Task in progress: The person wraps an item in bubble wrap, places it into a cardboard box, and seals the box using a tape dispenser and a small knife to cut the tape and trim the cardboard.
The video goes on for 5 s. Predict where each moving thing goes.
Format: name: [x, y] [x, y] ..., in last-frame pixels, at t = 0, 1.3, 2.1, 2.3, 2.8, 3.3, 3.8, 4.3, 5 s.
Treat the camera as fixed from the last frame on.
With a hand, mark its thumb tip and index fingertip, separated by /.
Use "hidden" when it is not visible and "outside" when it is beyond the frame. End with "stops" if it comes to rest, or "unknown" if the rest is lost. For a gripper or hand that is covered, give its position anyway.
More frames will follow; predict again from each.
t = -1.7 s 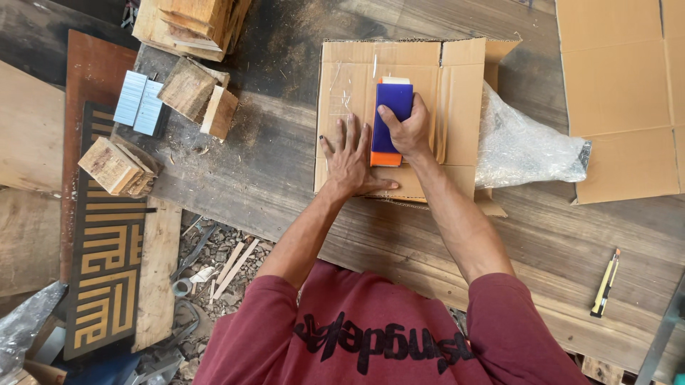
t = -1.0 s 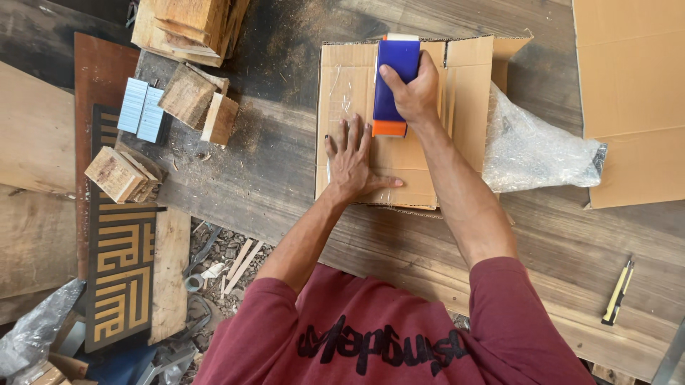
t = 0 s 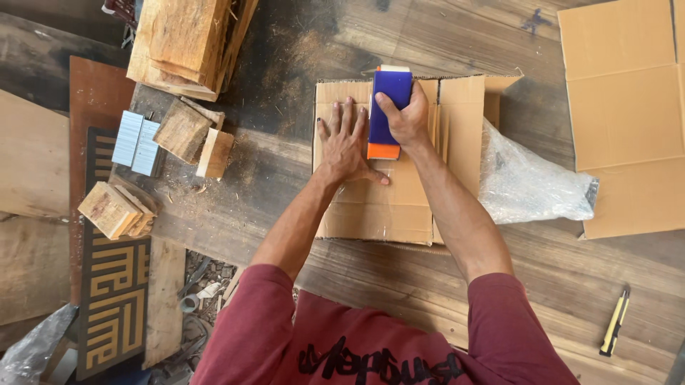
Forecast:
blue and orange tape dispenser: [390, 111] [399, 12] [370, 51] [368, 81] [417, 57] [429, 173] [460, 260] [501, 298] [521, 303]
left hand: [389, 188]/[363, 110] [391, 125]/[361, 87] [365, 105]/[360, 89] [365, 101]/[360, 85] [383, 88]/[369, 85] [395, 189]/[387, 155] [409, 251]/[386, 209] [426, 260]/[403, 222] [422, 247]/[424, 210]
right hand: [375, 92]/[391, 92] outside [346, 92]/[367, 82] [363, 98]/[371, 95] [395, 75]/[416, 55] [407, 167]/[423, 150] [431, 243]/[448, 225] [462, 280]/[483, 259] [489, 303]/[503, 286]

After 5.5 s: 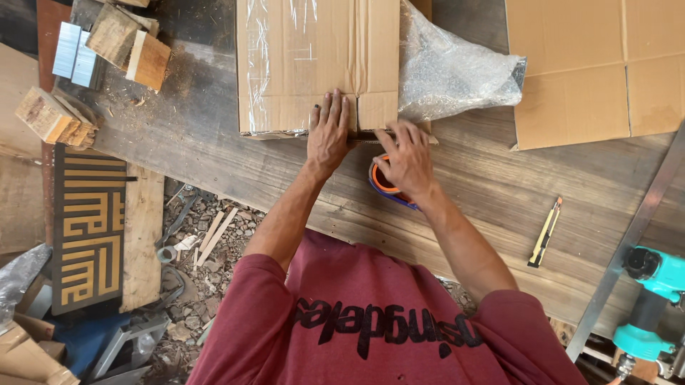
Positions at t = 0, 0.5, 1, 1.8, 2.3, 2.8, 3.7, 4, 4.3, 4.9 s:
blue and orange tape dispenser: [392, 182] [392, 182] [392, 182] [400, 181] [374, 140] [363, 110] [345, 89] [339, 81] [343, 75] [351, 48]
left hand: [356, 143]/[347, 98] [358, 141]/[350, 103] [356, 143]/[356, 103] [352, 137]/[338, 101] [353, 179]/[371, 154] [359, 164]/[361, 159] [361, 133]/[358, 131] [356, 129]/[337, 129] [350, 134]/[316, 127] [352, 122]/[344, 97]
right hand: [374, 154]/[381, 135] [372, 138]/[366, 121] [374, 135]/[369, 123] [375, 206]/[389, 187] [358, 138]/[374, 133] [367, 72]/[375, 77] [338, 99]/[361, 85] [334, 90]/[356, 78] [336, 86]/[355, 59] [346, 48]/[360, 34]

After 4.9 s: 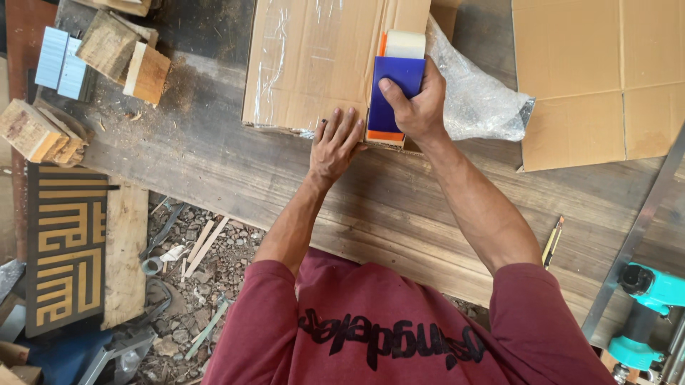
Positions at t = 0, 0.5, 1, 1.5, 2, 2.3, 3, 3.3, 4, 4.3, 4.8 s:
blue and orange tape dispenser: [396, 87] [393, 53] [395, 46] [397, 33] outside outside outside outside outside outside outside
left hand: [369, 145]/[363, 120] [371, 142]/[364, 115] [391, 138]/[356, 94] [394, 141]/[371, 65] [396, 143]/[371, 66] [394, 140]/[371, 64] [401, 53]/outside [400, 59]/outside [409, 16]/[395, 3] [393, 25]/[392, 22] [409, 22]/outside
right hand: [382, 81]/[394, 67] [386, 40]/[396, 36] [387, 38]/[397, 32] [388, 37]/[398, 31] outside outside outside outside outside outside outside

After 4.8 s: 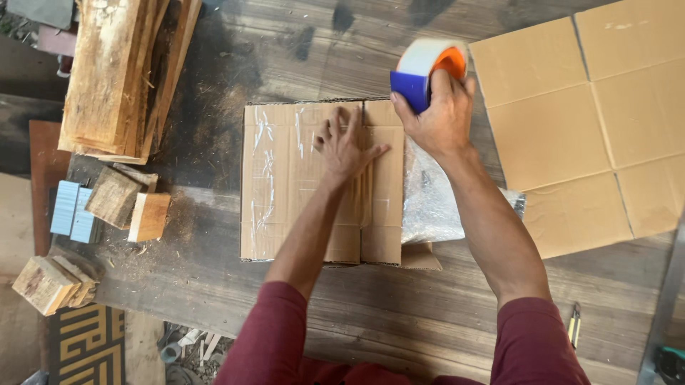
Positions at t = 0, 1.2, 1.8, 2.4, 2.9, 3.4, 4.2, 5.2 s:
blue and orange tape dispenser: [427, 75] outside outside outside outside [348, 352] outside outside
brown cardboard box: [323, 182] [340, 270] [397, 264] [430, 255] [422, 209] [417, 204] stops
bubble-wrapped item: [444, 203] [415, 166] [331, 161] [312, 184] [292, 197] [288, 172] [287, 167] [287, 167]
left hand: [386, 148]/[358, 105] [317, 204]/[280, 210] [323, 270]/[313, 283] [357, 317]/[344, 261] [393, 296]/[351, 256] [370, 286]/[340, 241] [341, 338]/[339, 317] [343, 277]/[348, 272]
right hand: [389, 94]/[428, 89] [347, 314]/[363, 269] [417, 280]/[417, 230] [429, 291]/[449, 250] [407, 211]/[410, 167] [383, 183]/[385, 183] outside/[357, 317] [320, 304]/[338, 289]

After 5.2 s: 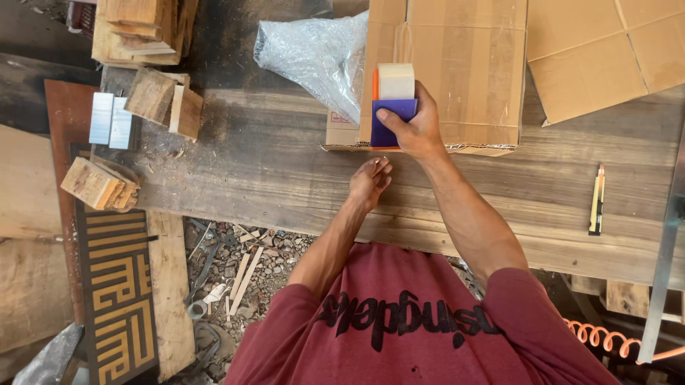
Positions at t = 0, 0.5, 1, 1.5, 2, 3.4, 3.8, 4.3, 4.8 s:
blue and orange tape dispenser: [393, 106] [396, 80] [409, 64] [415, 55] [401, 50] outside outside outside outside
left hand: [375, 163]/[379, 159] [374, 154]/[376, 157] [376, 153]/[381, 153] [387, 153]/[366, 112] [390, 144]/[360, 113] [398, 112]/[375, 35] [396, 116]/[372, 39] [402, 97]/[376, 43] [383, 28]/[379, 34]
right hand: [374, 110]/[391, 95] [375, 108]/[388, 93] [379, 104]/[392, 87] [386, 76]/[397, 69] [384, 54]/[389, 51] [384, 8]/[395, 3] outside outside outside

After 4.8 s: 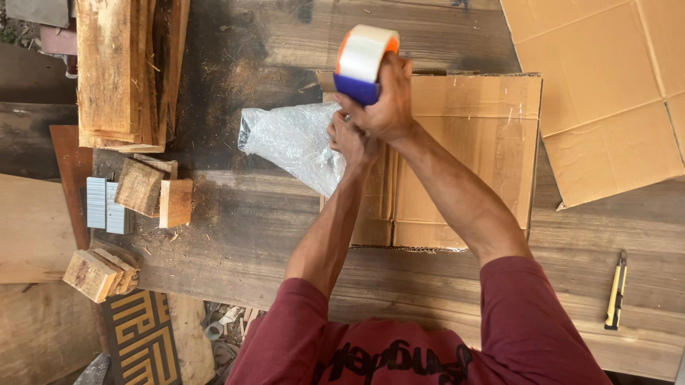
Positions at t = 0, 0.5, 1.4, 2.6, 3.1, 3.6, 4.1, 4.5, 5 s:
blue and orange tape dispenser: [364, 65] [429, 34] [527, 209] [573, 257] stops
yellow utility knife: [616, 290] [616, 290] [616, 290] [616, 290] [616, 290] [615, 275] [624, 266] [461, 234] [387, 251]
left hand: [373, 119]/[370, 120] [388, 117]/[353, 88] [448, 224]/[418, 182] [434, 245]/[434, 258] [407, 243]/[375, 252] [574, 300]/[552, 286] [562, 287]/[544, 273] [418, 245]/[404, 235] [340, 240]/[339, 237]
right hand: [335, 97]/[370, 58] [386, 61]/[438, 34] [484, 209]/[504, 189] [493, 201]/[513, 187] [513, 212]/[540, 192] [605, 284]/[629, 276] [611, 287]/[622, 275] [475, 255]/[468, 263] [394, 278]/[398, 278]

